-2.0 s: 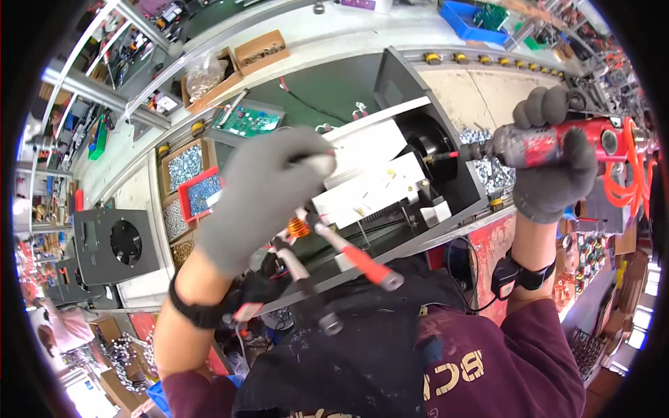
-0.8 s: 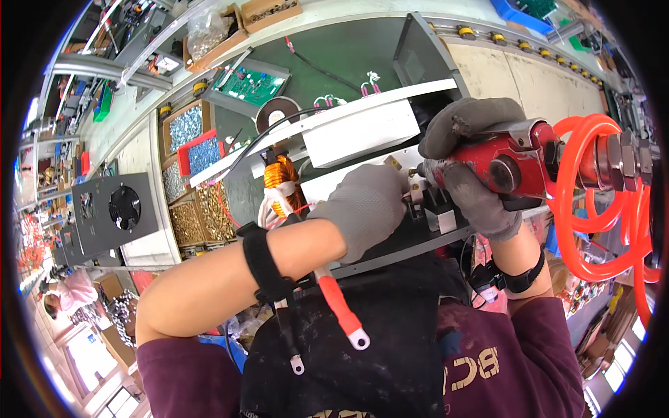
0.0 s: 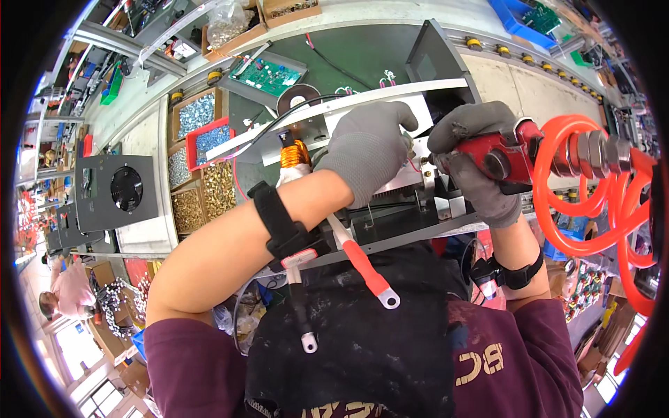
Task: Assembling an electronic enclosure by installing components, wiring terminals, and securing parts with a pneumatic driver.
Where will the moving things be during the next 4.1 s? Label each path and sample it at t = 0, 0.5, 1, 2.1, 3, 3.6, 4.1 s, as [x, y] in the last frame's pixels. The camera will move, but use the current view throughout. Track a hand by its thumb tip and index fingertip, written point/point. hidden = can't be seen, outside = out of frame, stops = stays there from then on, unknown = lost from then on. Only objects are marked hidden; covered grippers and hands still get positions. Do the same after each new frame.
red pneumatic driver: [497, 159] [513, 162] [534, 156] [535, 183] [592, 181] [539, 174] [497, 165]
white cable with red sleeve: [351, 249] [351, 249] [351, 249] [351, 249] [351, 248] [346, 115] [380, 146]
small circuit board with red wire: [409, 148] [394, 172] stops
brass screw: hidden hidden hidden [337, 137] [394, 81] [413, 128] [392, 134]
left hand: [399, 144]/[403, 136] [214, 105]/[220, 104] [236, 206]/[234, 200] [329, 130]/[351, 128] [361, 260]/[367, 240] [331, 125]/[343, 110] [351, 148]/[362, 140]
right hand: [443, 160]/[454, 126] [502, 154]/[507, 122] [538, 136]/[530, 114] [597, 233]/[574, 128] unknown

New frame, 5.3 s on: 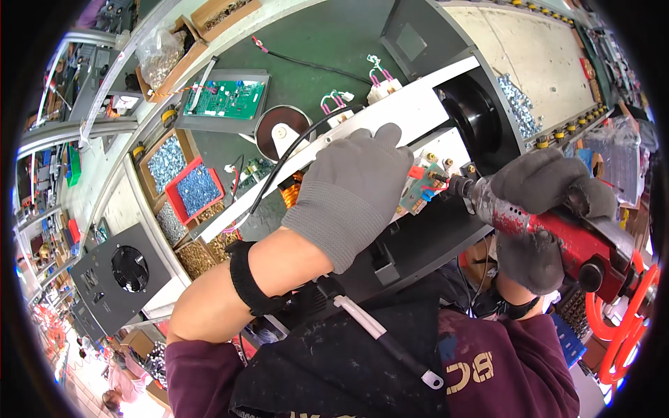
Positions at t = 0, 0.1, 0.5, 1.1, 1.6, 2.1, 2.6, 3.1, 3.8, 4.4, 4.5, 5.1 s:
red pneumatic driver: [546, 230] [544, 224] [548, 223] [537, 216] [597, 288] [609, 341] [606, 299] [616, 247] [594, 194] [570, 166] [575, 146] [564, 164]
white cable with red sleeve: [414, 172] [414, 171] [422, 170] [411, 169] [393, 160] stops
white cable with black sleeve: [382, 334] [382, 334] [382, 334] [382, 334] [382, 334] [382, 334] [382, 334] [227, 252] [310, 144] [289, 175] [289, 175] [301, 185]
brass screw: hidden hidden hidden hidden hidden hidden [354, 155] [442, 173] [456, 140] [432, 143] [440, 116] [435, 141]
left hand: [384, 175]/[385, 163] [383, 176]/[384, 163] [391, 177]/[393, 164] [376, 161]/[379, 156] [355, 119]/[372, 106] [340, 125]/[371, 96] [346, 124]/[382, 154] [173, 218]/[179, 186] [360, 182]/[372, 170] [404, 221]/[377, 177] [407, 221]/[378, 177] [410, 216]/[382, 192]
right hand: [525, 228]/[564, 179] [542, 257]/[595, 179] [530, 219]/[567, 177] [514, 216]/[553, 155] unknown

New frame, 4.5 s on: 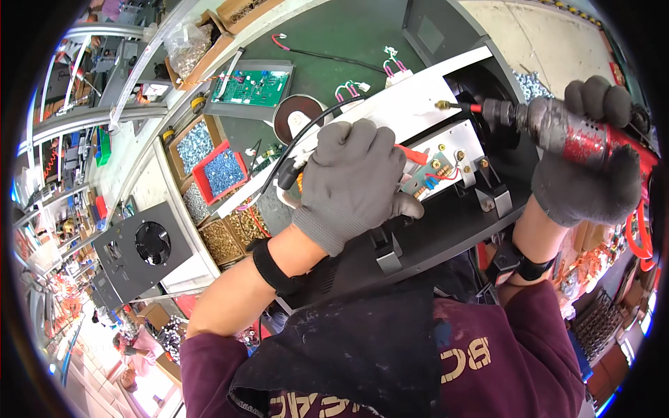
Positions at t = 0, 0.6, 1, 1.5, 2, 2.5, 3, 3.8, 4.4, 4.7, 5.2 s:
red pneumatic driver: [585, 141] [570, 159] [555, 175] [533, 196] [510, 226] [518, 233] [501, 229] [509, 215] [504, 226] [493, 218] [565, 179]
white cable with black sleeve: [303, 160] [316, 170] [306, 159] [325, 151] [353, 146] [363, 132] [361, 131] [356, 132] [437, 147] stops
brass screw: [442, 106] [434, 130] [426, 151] [416, 177] hidden hidden hidden hidden hidden hidden hidden
left hand: [414, 212]/[387, 166] [420, 208]/[392, 181] [395, 171]/[394, 164] [399, 179]/[404, 170] [414, 179]/[411, 172] [414, 169]/[411, 166] [415, 169]/[412, 165] [416, 171]/[414, 168] [404, 152]/[397, 110] [405, 136]/[405, 120] [436, 124]/[418, 96]

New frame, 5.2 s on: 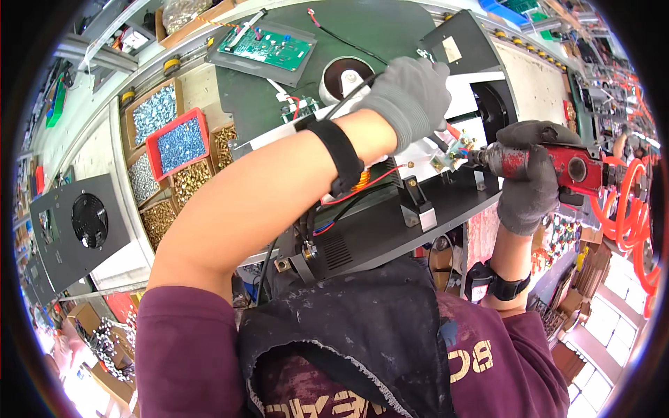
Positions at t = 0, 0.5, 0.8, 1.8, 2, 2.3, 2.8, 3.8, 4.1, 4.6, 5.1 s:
red pneumatic driver: [549, 165] [545, 171] [549, 170] [556, 157] [555, 160] [556, 163] [548, 150] [574, 194] [558, 284] outside [163, 401]
left hand: [436, 121]/[425, 95] [421, 134]/[435, 113] [422, 136]/[439, 113] [423, 140]/[442, 116] [423, 140]/[441, 116] [424, 139]/[441, 115] [395, 107]/[410, 78] [146, 162]/[145, 154] [200, 236]/[220, 221] [203, 296]/[236, 298] [164, 264]/[182, 266]
right hand: [520, 154]/[538, 133] [531, 151]/[534, 132] [536, 156]/[542, 128] [536, 150]/[557, 122] [540, 145]/[558, 117] [540, 148]/[552, 124] [538, 143]/[539, 120] [588, 204]/[588, 166] [594, 309]/[619, 246] outside [162, 415]/[143, 403]

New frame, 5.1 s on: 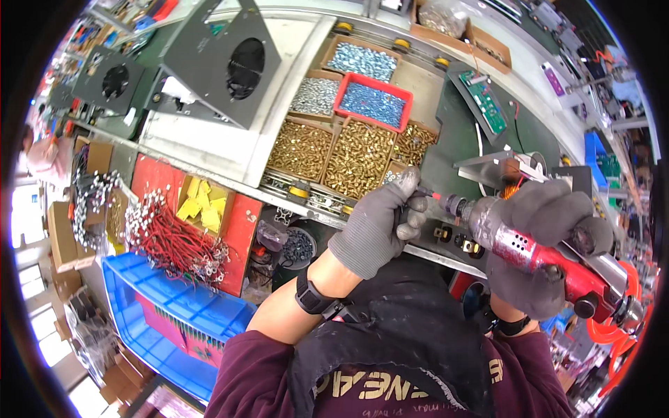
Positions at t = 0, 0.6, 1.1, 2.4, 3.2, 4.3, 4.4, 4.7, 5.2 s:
red pneumatic driver: [535, 256] [511, 229] [567, 237] [604, 281] [623, 269] [615, 231] [617, 237] [626, 260] [623, 257]
yellow insulating plate: hidden hidden hidden [214, 165] [563, 222] stops
left hand: [404, 172]/[420, 187] [398, 161]/[414, 178] [384, 113]/[379, 113] [204, 166]/[204, 161] [557, 229]/[562, 209] [558, 232]/[558, 215] [558, 231]/[558, 215] [581, 216]/[577, 216] [588, 211]/[576, 228]
right hand: [548, 265]/[573, 228] [519, 252]/[541, 195] [583, 243]/[585, 234] [620, 301]/[617, 280] [624, 271]/[628, 259] [607, 224]/[614, 212] [609, 227]/[615, 215] [630, 266]/[635, 252] [626, 266]/[630, 253]

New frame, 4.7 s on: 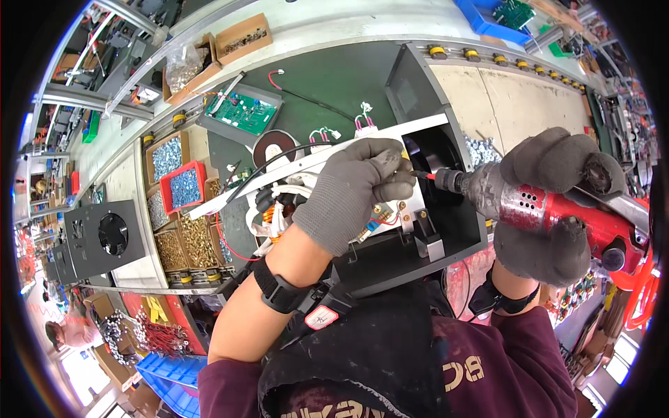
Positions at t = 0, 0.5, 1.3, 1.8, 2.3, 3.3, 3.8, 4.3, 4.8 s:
red pneumatic driver: [544, 209] [536, 195] [521, 197] [475, 213] [463, 192] [499, 201] [459, 132] [438, 122] [502, 222]
left hand: [392, 153]/[399, 151] [395, 136]/[405, 174] [365, 148]/[362, 183] [310, 172]/[299, 169] [327, 164]/[339, 147] [372, 141]/[385, 188] [343, 190]/[358, 182] [350, 181]/[358, 182] [368, 147]/[375, 187]
right hand: [572, 227]/[586, 159] [559, 221]/[571, 166] [517, 199]/[522, 160] [456, 206]/[485, 178] [432, 174]/[454, 148] [538, 215]/[528, 166] [430, 127]/[436, 83] [403, 125]/[407, 82] [535, 235]/[534, 171]

